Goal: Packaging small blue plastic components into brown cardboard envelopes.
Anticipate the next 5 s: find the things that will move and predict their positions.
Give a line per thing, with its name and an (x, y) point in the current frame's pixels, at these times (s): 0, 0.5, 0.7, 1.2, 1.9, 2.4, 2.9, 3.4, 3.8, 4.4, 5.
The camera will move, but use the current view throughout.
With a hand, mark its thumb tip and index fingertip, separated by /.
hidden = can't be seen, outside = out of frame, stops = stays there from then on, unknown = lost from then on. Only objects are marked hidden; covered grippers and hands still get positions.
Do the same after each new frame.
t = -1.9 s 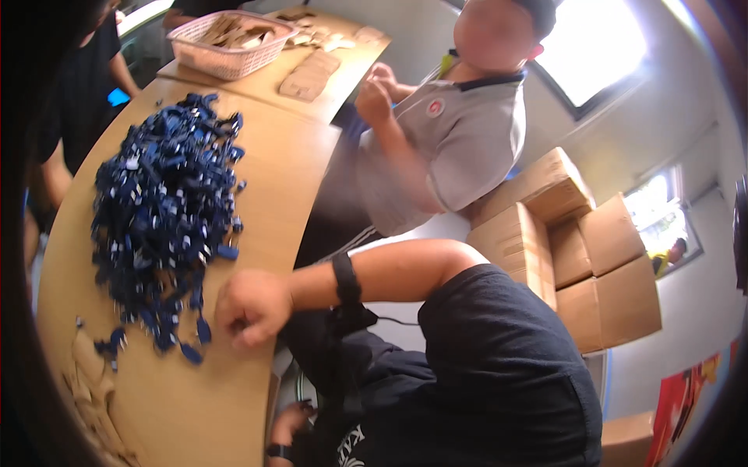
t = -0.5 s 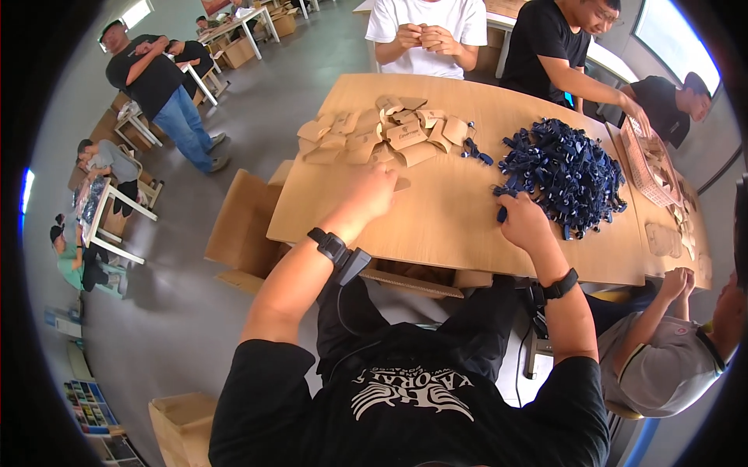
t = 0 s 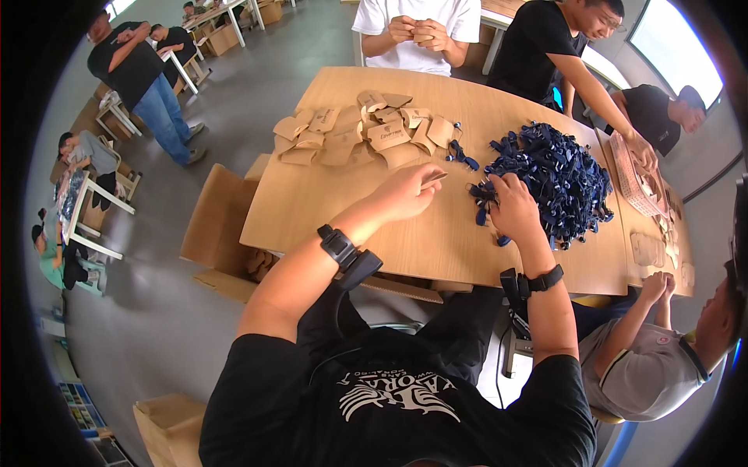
brown cardboard pillow envelope: (434, 179) (424, 158) (424, 156) (428, 167) (426, 169) (430, 172) (430, 167) (422, 158) (421, 160) (426, 165) (428, 166)
blue coiled earphones: (490, 191) (492, 168) (469, 161) (458, 171) (453, 169) (462, 164) (455, 167) (455, 161) (447, 164) (452, 168) (459, 167)
left hand: (437, 188)/(440, 176) (445, 169)/(442, 155) (444, 167)/(442, 153) (445, 178)/(440, 150) (445, 180)/(446, 161) (446, 182)/(441, 159) (448, 177)/(445, 161) (443, 166)/(442, 161) (447, 171)/(448, 164) (448, 178)/(445, 164) (449, 178)/(448, 167)
right hand: (495, 203)/(492, 183) (484, 172)/(492, 168) (464, 169)/(474, 165) (459, 178)/(460, 165) (458, 177)/(456, 173) (468, 169)/(465, 167) (458, 181)/(459, 168) (462, 169)/(467, 149) (460, 175)/(453, 159) (454, 183)/(455, 171) (454, 182)/(458, 172)

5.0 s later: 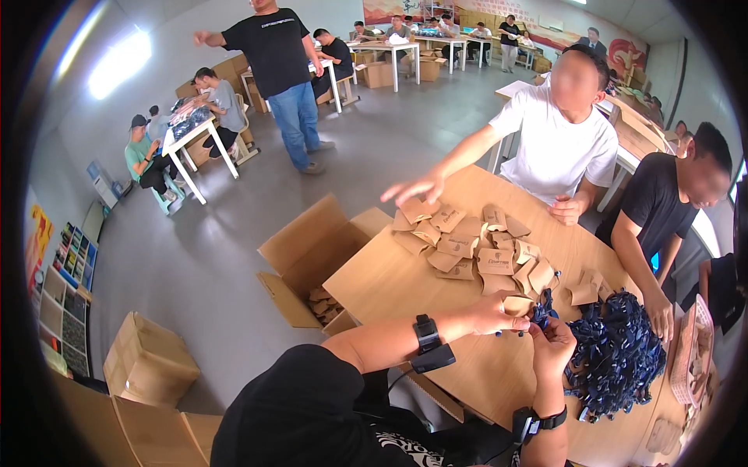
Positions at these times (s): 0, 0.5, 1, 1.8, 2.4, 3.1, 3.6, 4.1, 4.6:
brown cardboard pillow envelope: (517, 305) (523, 316) (521, 325) stops
blue coiled earphones: (541, 315) (558, 322) (573, 326) (557, 336) (556, 338) (562, 339) (565, 335) (549, 335) (536, 333)
left hand: (528, 324)/(532, 312) (529, 335)/(535, 313) (519, 360)/(525, 333) stops
right hand: (531, 327)/(539, 320) (549, 329)/(562, 316) (564, 329)/(580, 325) (546, 332)/(565, 334) (546, 331)/(563, 338) (551, 334)/(567, 335) (556, 330)/(570, 329) (540, 333)/(550, 331) (533, 336)/(540, 329)

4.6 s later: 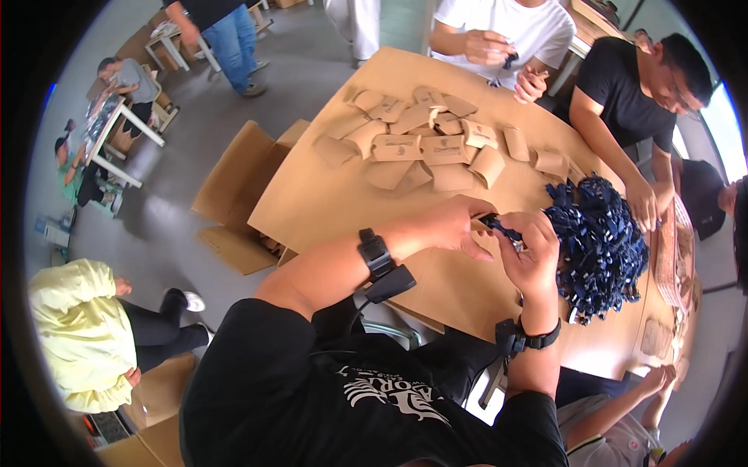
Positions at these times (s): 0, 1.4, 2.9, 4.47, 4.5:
brown cardboard pillow envelope: (482, 222) (465, 249) (452, 261) (467, 263) (467, 264)
left hand: (489, 260)/(490, 231) (472, 272)/(480, 261) (460, 272)/(467, 258) (471, 283)/(476, 264) (471, 284)/(476, 264)
right hand: (501, 232)/(507, 223) (466, 258)/(469, 241) (449, 277)/(454, 274) (467, 277)/(474, 272) (467, 277)/(474, 272)

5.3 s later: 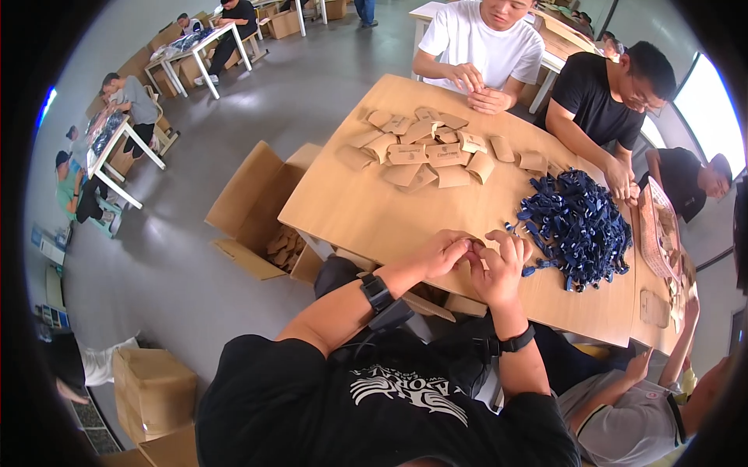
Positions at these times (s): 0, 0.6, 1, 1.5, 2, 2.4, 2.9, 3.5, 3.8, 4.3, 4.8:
brown cardboard pillow envelope: (476, 245) (471, 245) (463, 268) hidden hidden hidden hidden hidden hidden hidden hidden
brown cardboard pillow envelope: hidden hidden hidden hidden hidden hidden (418, 179) (477, 188) (476, 191) (473, 208) (478, 217)
left hand: (467, 243)/(480, 249) (465, 244)/(484, 243) (469, 274)/(483, 244) (395, 328)/(407, 320) (408, 321)/(414, 314) (422, 164)/(422, 143) (415, 162)/(422, 151) (478, 196)/(485, 174) (483, 202)/(482, 186) (464, 214)/(474, 209) (460, 223)/(478, 206)
right hand: (473, 254)/(480, 252) (470, 252)/(474, 243) (450, 278)/(464, 242) (478, 301)/(484, 272) (500, 281)/(503, 269) (520, 245)/(525, 227) (532, 220)/(528, 208) (534, 220)/(531, 212) (542, 189)/(544, 185) (557, 174)/(558, 174) (527, 185)/(530, 177)

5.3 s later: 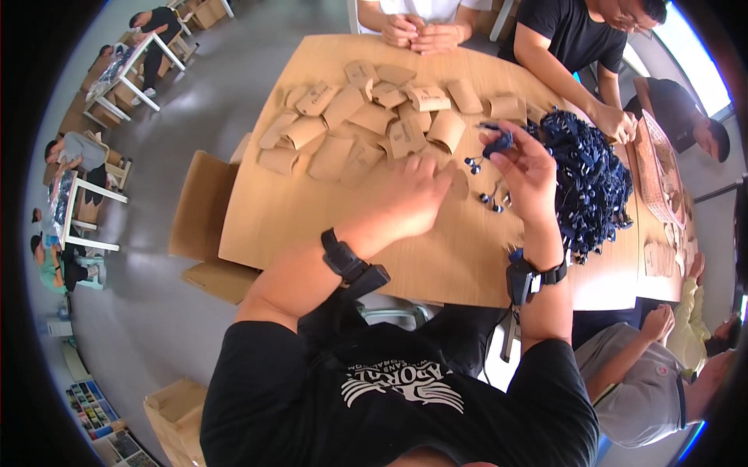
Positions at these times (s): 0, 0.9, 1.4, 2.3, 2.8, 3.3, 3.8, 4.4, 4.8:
brown cardboard pillow envelope: (453, 182) (440, 175) (441, 173) (435, 166) (442, 170) (453, 203) stops
blue coiled earphones: (498, 144) (466, 168) (467, 168) (463, 168) (500, 157) (509, 179) (498, 183) (474, 198) (465, 193)
left hand: (426, 198)/(448, 171) (459, 187)/(453, 165) (460, 186)/(455, 166) (451, 176)/(451, 160) (450, 184)/(460, 165) (462, 220)/(456, 204) (463, 215)/(455, 201) (466, 222)/(456, 202) (462, 221)/(459, 196)
right hand: (492, 158)/(497, 132) (459, 181)/(462, 164) (456, 184)/(459, 168) (454, 183)/(458, 171) (485, 164)/(494, 150) (492, 188)/(518, 165) (481, 185)/(509, 170) (466, 205)/(470, 193) (466, 201)/(462, 187)

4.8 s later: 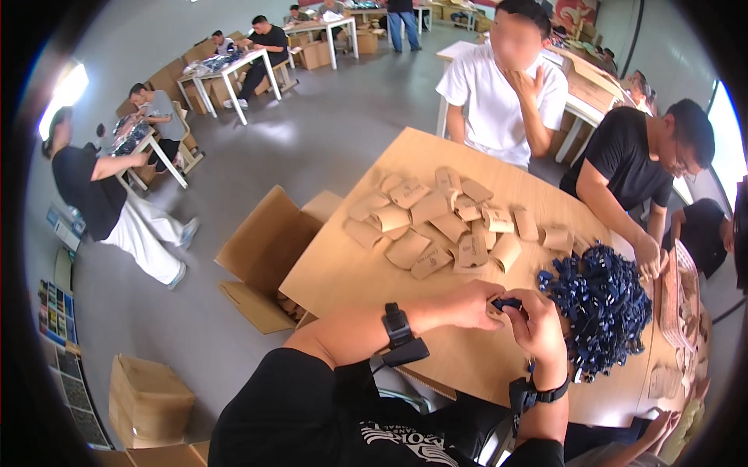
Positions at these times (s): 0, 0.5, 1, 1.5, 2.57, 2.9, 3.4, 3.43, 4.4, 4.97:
brown cardboard pillow envelope: (496, 306) (493, 295) (496, 291) (496, 294) (498, 289) (498, 292) (510, 302) (510, 301) (495, 296) (492, 294)
left hand: (498, 327)/(501, 305) (497, 321)/(505, 299) (495, 314)/(504, 292) (498, 309)/(502, 298) (492, 289)/(501, 298) (500, 290)/(504, 293) (503, 311)/(503, 296) (503, 306)/(504, 296) (503, 309)/(503, 293) (498, 323)/(504, 293)
right hand: (507, 310)/(508, 298) (503, 306)/(502, 292) (494, 306)/(500, 295) (493, 304)/(499, 296) (489, 308)/(494, 296) (493, 300)/(502, 288) (497, 300)/(501, 299) (497, 299)/(501, 297) (494, 304)/(500, 291) (487, 308)/(494, 296)

